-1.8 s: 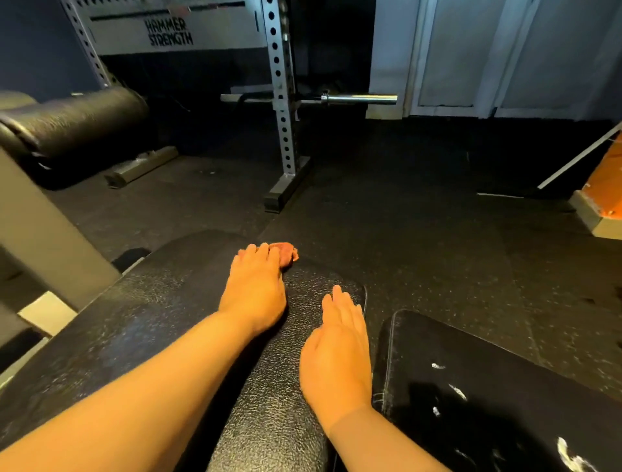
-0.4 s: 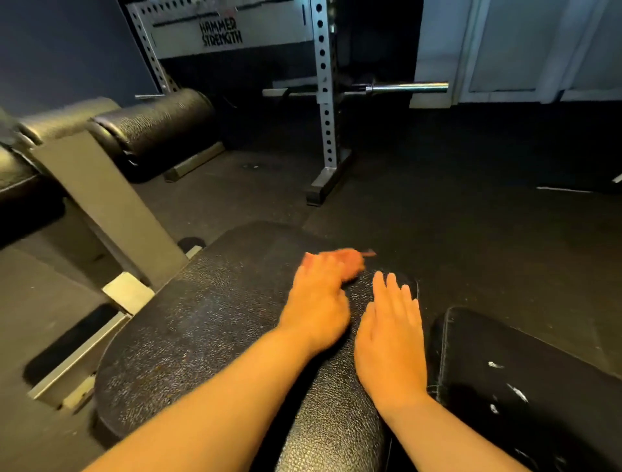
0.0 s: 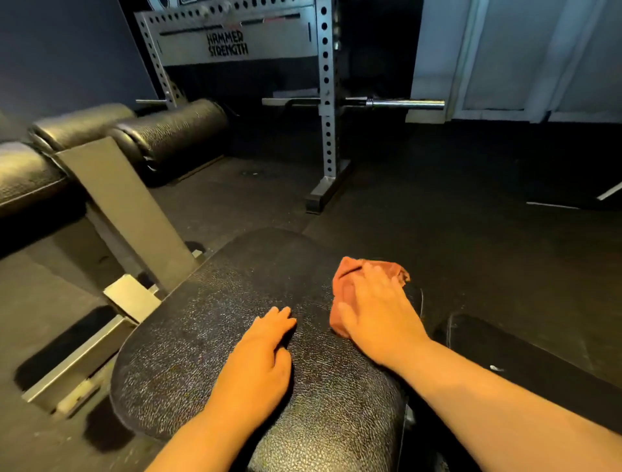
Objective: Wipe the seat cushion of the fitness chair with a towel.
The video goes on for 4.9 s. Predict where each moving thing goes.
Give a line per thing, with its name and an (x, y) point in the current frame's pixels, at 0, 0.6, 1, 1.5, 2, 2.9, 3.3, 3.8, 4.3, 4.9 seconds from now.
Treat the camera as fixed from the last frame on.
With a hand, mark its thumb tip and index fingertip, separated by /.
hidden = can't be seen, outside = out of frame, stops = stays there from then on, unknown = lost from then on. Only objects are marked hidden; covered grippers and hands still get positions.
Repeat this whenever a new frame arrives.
small orange-red towel: (358, 284) (361, 280) (327, 272) (283, 277) (266, 281) (260, 251) (234, 267) (219, 273) (223, 310) (189, 389)
left hand: (280, 341)/(298, 305) (269, 317)/(275, 285) (255, 308)/(258, 278) (244, 309)/(252, 282) (222, 309)/(233, 276) (194, 311)/(202, 272) (179, 319)/(186, 280) (149, 345)/(164, 301) (131, 375)/(143, 326) (126, 439)/(137, 376)
right hand: (344, 303)/(354, 288) (345, 299)/(344, 301) (318, 279)/(314, 275) (282, 288)/(271, 272) (270, 287)/(252, 272) (262, 259)/(254, 247) (248, 272)/(226, 263) (227, 288)/(219, 277) (221, 331)/(215, 317) (197, 414)/(174, 385)

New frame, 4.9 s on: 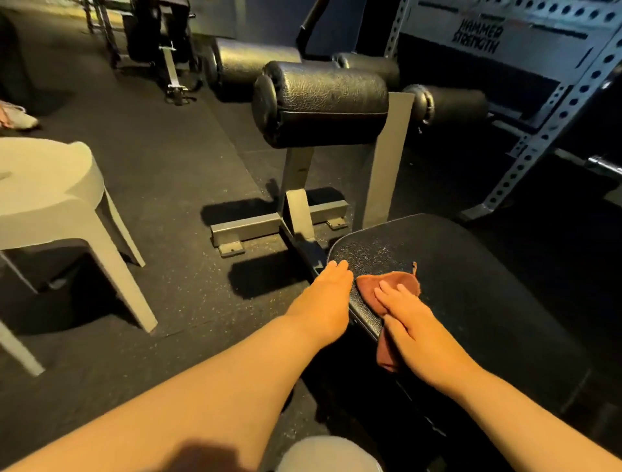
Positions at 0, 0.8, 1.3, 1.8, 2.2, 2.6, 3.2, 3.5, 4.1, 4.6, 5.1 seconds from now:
small orange-red towel: (387, 297) (357, 271) (347, 272) (336, 274) (344, 289) (348, 299) (340, 287) (344, 297) (331, 287) (339, 281) (342, 292)
left hand: (332, 297)/(348, 265) (328, 281)/(327, 258) (324, 288)/(322, 260) (338, 294)/(332, 276) (341, 308)/(331, 294) (353, 305)/(321, 292) (335, 292)/(320, 281) (338, 299)/(322, 284) (335, 285)/(318, 275) (326, 279)/(314, 269) (334, 293)/(312, 284)
right hand: (387, 316)/(375, 288) (356, 279)/(342, 255) (347, 291)/(329, 267) (351, 285)/(341, 271) (365, 268)/(358, 251) (363, 277)/(350, 260) (362, 291)/(350, 268) (362, 293)/(349, 269) (364, 289)/(351, 267) (363, 294)/(350, 270) (376, 312)/(361, 287)

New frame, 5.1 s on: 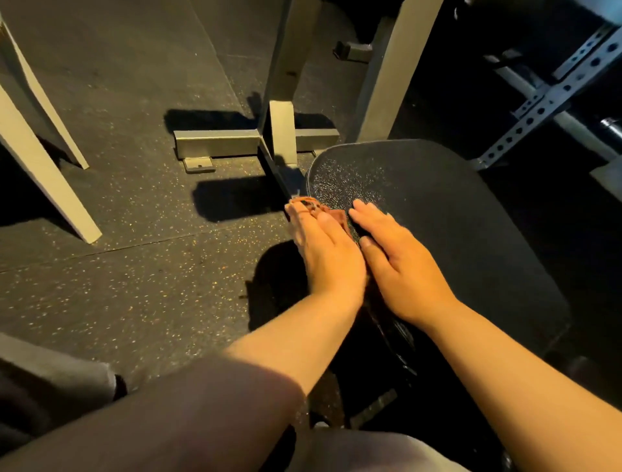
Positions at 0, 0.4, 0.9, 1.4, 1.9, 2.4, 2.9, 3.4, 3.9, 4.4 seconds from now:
small orange-red towel: (326, 214) (355, 252) (366, 266) (356, 261) (379, 294) (375, 290) (384, 301) (401, 333) (374, 294) (370, 292)
left hand: (315, 213)/(289, 200) (350, 255)/(317, 236) (360, 266)/(323, 245) (350, 256)/(318, 240) (389, 301)/(341, 277) (378, 294)/(340, 272) (383, 302)/(346, 284) (421, 338)/(384, 312) (368, 296)/(334, 283) (376, 304)/(353, 291)
right hand: (364, 239)/(350, 207) (388, 273)/(374, 240) (389, 270)/(374, 238) (394, 271)/(376, 240) (407, 281)/(385, 250) (406, 281)/(384, 250) (412, 291)/(389, 260) (430, 316)/(404, 282) stops

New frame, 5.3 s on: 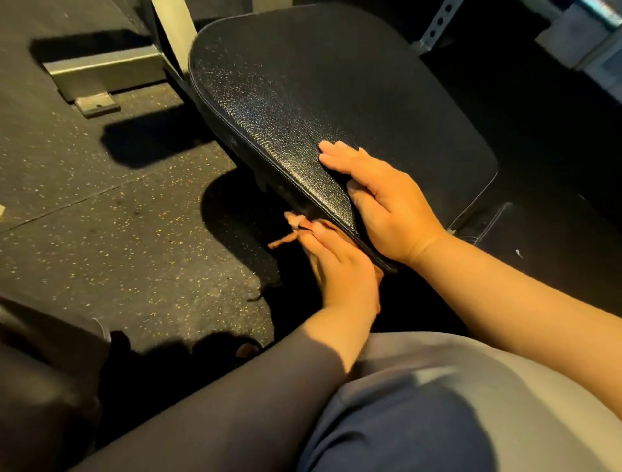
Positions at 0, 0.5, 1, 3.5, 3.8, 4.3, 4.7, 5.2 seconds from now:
small orange-red towel: (316, 228) (291, 194) (259, 150) hidden (271, 154) (257, 161) (200, 99) (207, 110)

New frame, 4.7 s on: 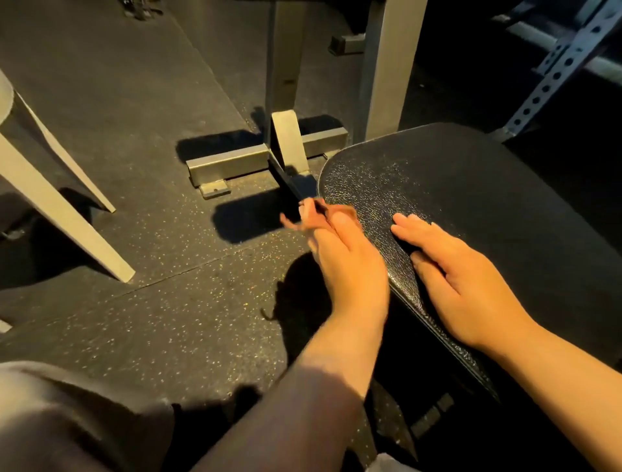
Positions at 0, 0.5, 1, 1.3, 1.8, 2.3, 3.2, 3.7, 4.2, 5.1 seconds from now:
small orange-red towel: (323, 217) (326, 224) (338, 238) (445, 353) (451, 364) (414, 340) (456, 362) (447, 358) (420, 338) (380, 292)
left hand: (334, 211)/(316, 200) (331, 217)/(310, 211) (352, 243)/(331, 235) (495, 378)/(458, 353) (483, 383)/(436, 358) (469, 374)/(430, 345) (462, 391)/(435, 344) (466, 360)/(412, 326) (442, 338)/(394, 311) (414, 302)/(366, 281)
right hand: (415, 256)/(392, 225) (417, 253)/(392, 225) (487, 344)/(454, 302) (491, 337)/(455, 301) (492, 336)/(459, 301) (491, 336)/(459, 298) (493, 338)/(461, 298) (495, 337)/(463, 296) stops

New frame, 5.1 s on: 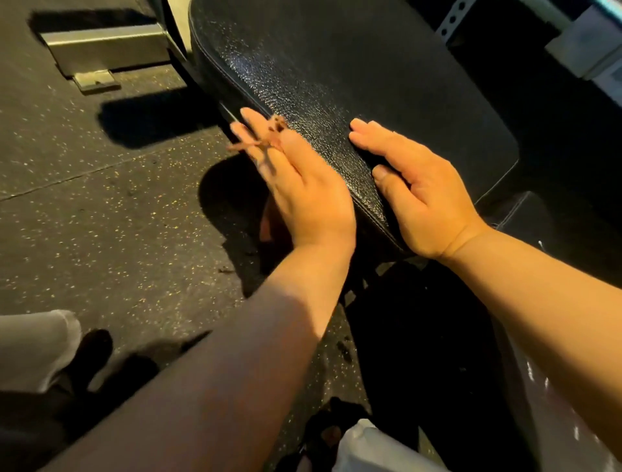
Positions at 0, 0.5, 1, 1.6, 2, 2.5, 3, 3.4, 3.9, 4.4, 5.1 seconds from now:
small orange-red towel: (272, 141) (245, 112) (368, 218) (360, 219) (304, 157) (237, 99) (301, 174) (363, 247) (352, 230) (357, 233) (276, 171)
left hand: (307, 147)/(258, 132) (247, 119)/(217, 114) (378, 224)/(359, 206) (361, 215)/(315, 195) (316, 165)/(270, 160) (250, 114)/(219, 109) (325, 180)/(289, 170) (373, 241)/(346, 212) (340, 214)/(338, 208) (352, 222)/(350, 223) (262, 143)/(244, 151)

